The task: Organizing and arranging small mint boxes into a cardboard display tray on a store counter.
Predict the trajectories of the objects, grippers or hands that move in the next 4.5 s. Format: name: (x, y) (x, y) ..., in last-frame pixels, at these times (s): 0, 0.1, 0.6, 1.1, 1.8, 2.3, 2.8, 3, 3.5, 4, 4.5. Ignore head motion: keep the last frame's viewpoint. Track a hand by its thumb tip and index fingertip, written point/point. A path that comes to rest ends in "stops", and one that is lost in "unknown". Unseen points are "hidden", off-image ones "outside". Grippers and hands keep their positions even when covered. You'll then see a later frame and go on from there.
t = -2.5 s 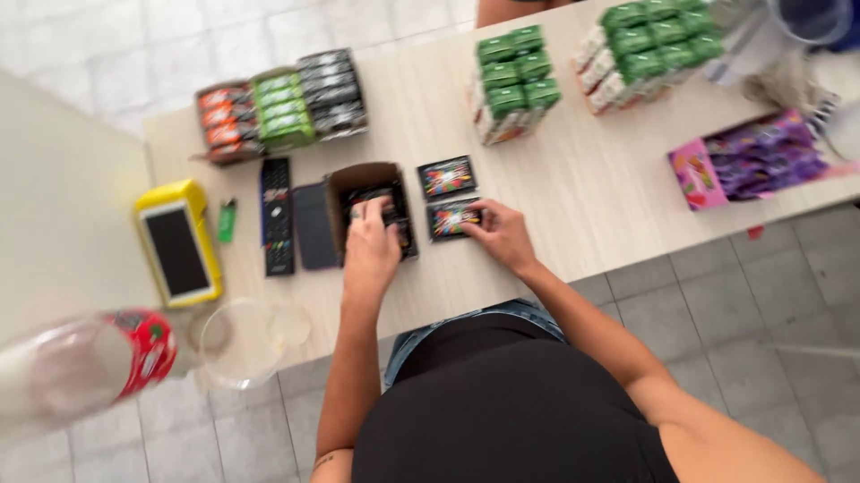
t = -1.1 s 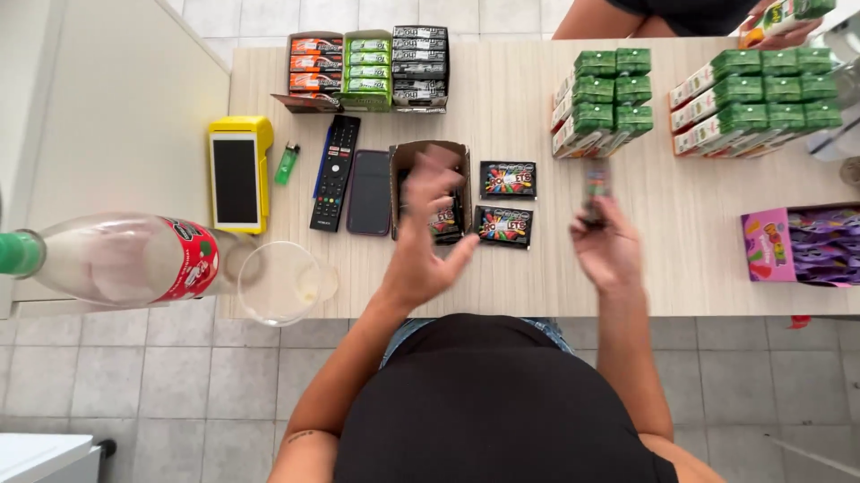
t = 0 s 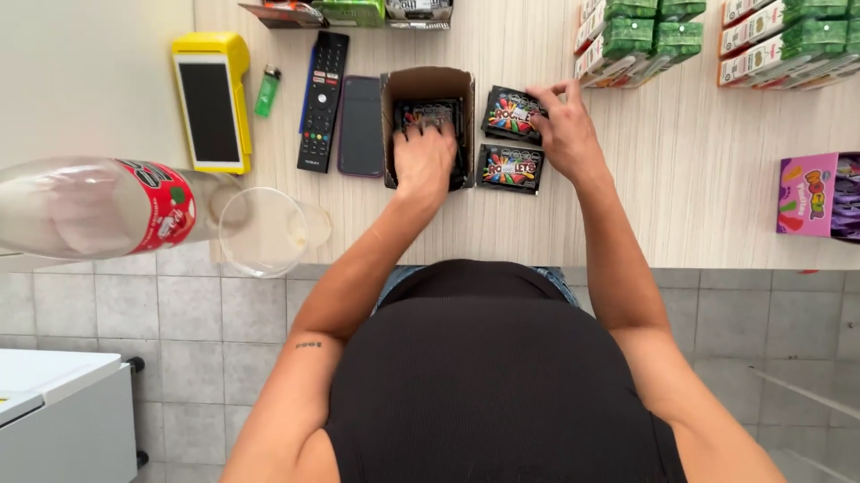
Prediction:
black Rocklets candy packet: hidden hidden (518, 155) (507, 169) (508, 167) (502, 184) (502, 184) (502, 184) (502, 184) hidden hidden
black Rocklets candy packet: hidden hidden hidden hidden (461, 123) (544, 154) (515, 115) (514, 115) (509, 120) stops
black Rocklets candy packet: hidden hidden hidden hidden hidden hidden hidden hidden (507, 145) (511, 164) (508, 169)
left hand: (427, 169)/(439, 126) (428, 151)/(436, 126) (497, 154)/(508, 149) (434, 165)/(431, 117) (412, 121)/(433, 117) (512, 149)/(532, 140) (433, 170)/(434, 132) (437, 127)/(430, 130) (486, 133)/(486, 114) (429, 155)/(429, 128) (470, 128)/(464, 131)
right hand: (535, 116)/(529, 90) (535, 115)/(523, 93) (510, 151)/(534, 109) (521, 169)/(536, 150) (520, 165)/(542, 157) (547, 158)/(571, 133) (528, 120)/(551, 105) (529, 118)/(552, 106) (521, 136)/(554, 104) (524, 156)/(549, 140) (492, 175)/(540, 122)

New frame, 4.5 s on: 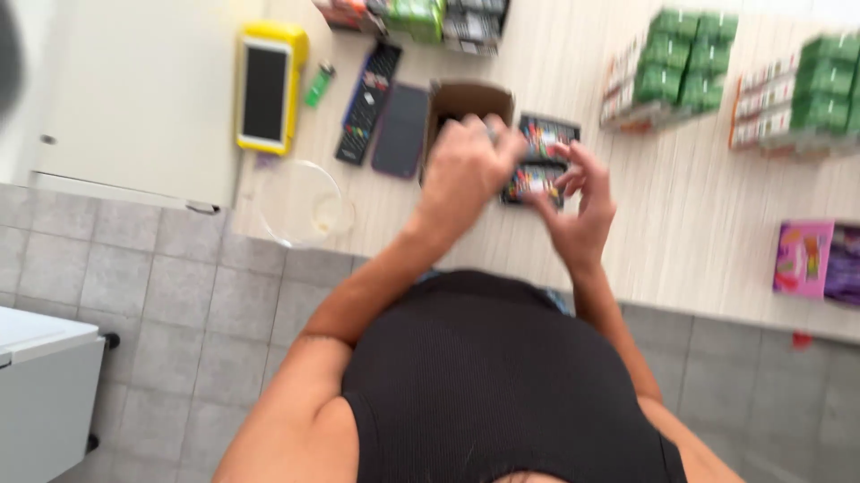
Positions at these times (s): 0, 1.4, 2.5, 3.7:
left hand: (511, 141)/(505, 142) (466, 120)/(468, 113) (506, 145)/(491, 101) (442, 181)/(447, 177)
right hand: (523, 187)/(576, 144) (568, 134)/(592, 121) (549, 135)/(576, 98) unknown

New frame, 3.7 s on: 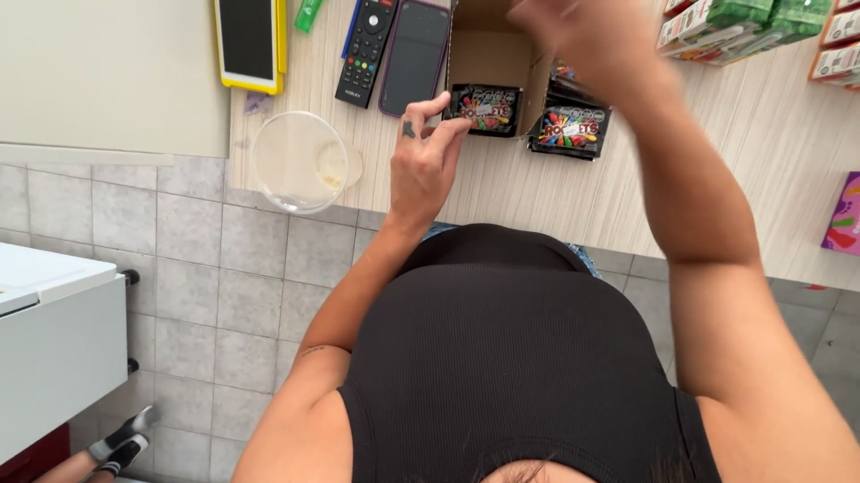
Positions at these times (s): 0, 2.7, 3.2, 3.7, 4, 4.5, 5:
black Rocklets candy packet: hidden (573, 93) (573, 93) (573, 93) (578, 77) (487, 29) (475, 40)
black Rocklets candy packet: hidden (591, 61) (540, 60) (481, 58) (481, 58) (481, 58) hidden
left hand: (462, 127)/(467, 122) (459, 132)/(464, 128) (458, 131)/(462, 129) (463, 129)/(464, 131) (462, 130)/(459, 128) (438, 132)/(462, 117) (434, 130)/(467, 106)

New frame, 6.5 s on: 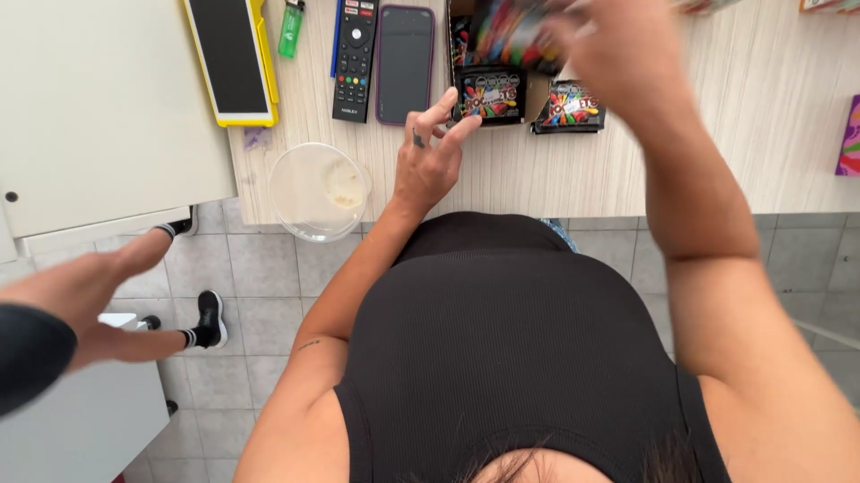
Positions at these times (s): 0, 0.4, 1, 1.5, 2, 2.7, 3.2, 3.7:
black Rocklets candy packet: hidden hidden hidden hidden (564, 125) (564, 125) (572, 108) (592, 83)
black Rocklets candy packet: (515, 34) (470, 45) (471, 43) (493, 42) hidden hidden hidden hidden
black Rocklets candy packet: (571, 106) (571, 106) (571, 106) (575, 98) (483, 32) (472, 46) (489, 42) (489, 42)
right hand: (546, 24)/(554, 14) (499, 100)/(503, 59) (495, 87)/(511, 57) (574, 107)/(587, 78) (529, 26)/(536, 39) (496, 33)/(483, 37) (570, 98)/(593, 58) (603, 84)/(616, 77)

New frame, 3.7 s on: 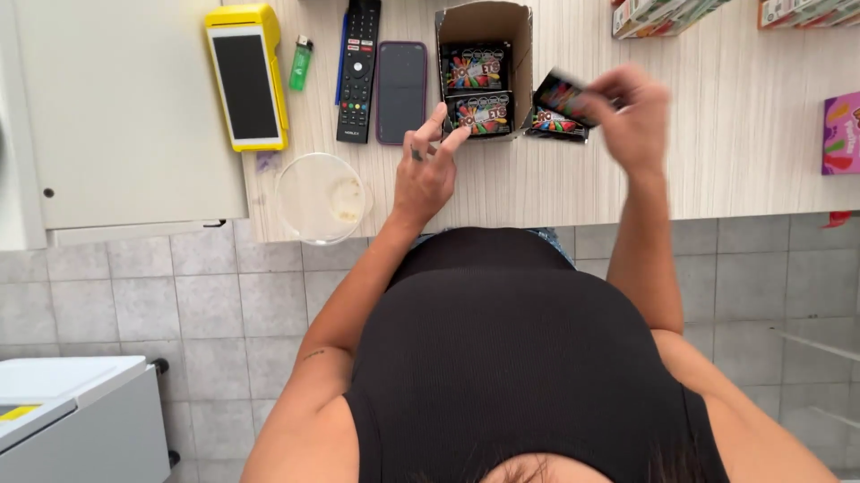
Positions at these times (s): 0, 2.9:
left hand: (440, 149)/(466, 133) (449, 132)/(464, 137)
right hand: (581, 102)/(591, 94) (457, 63)/(454, 60)

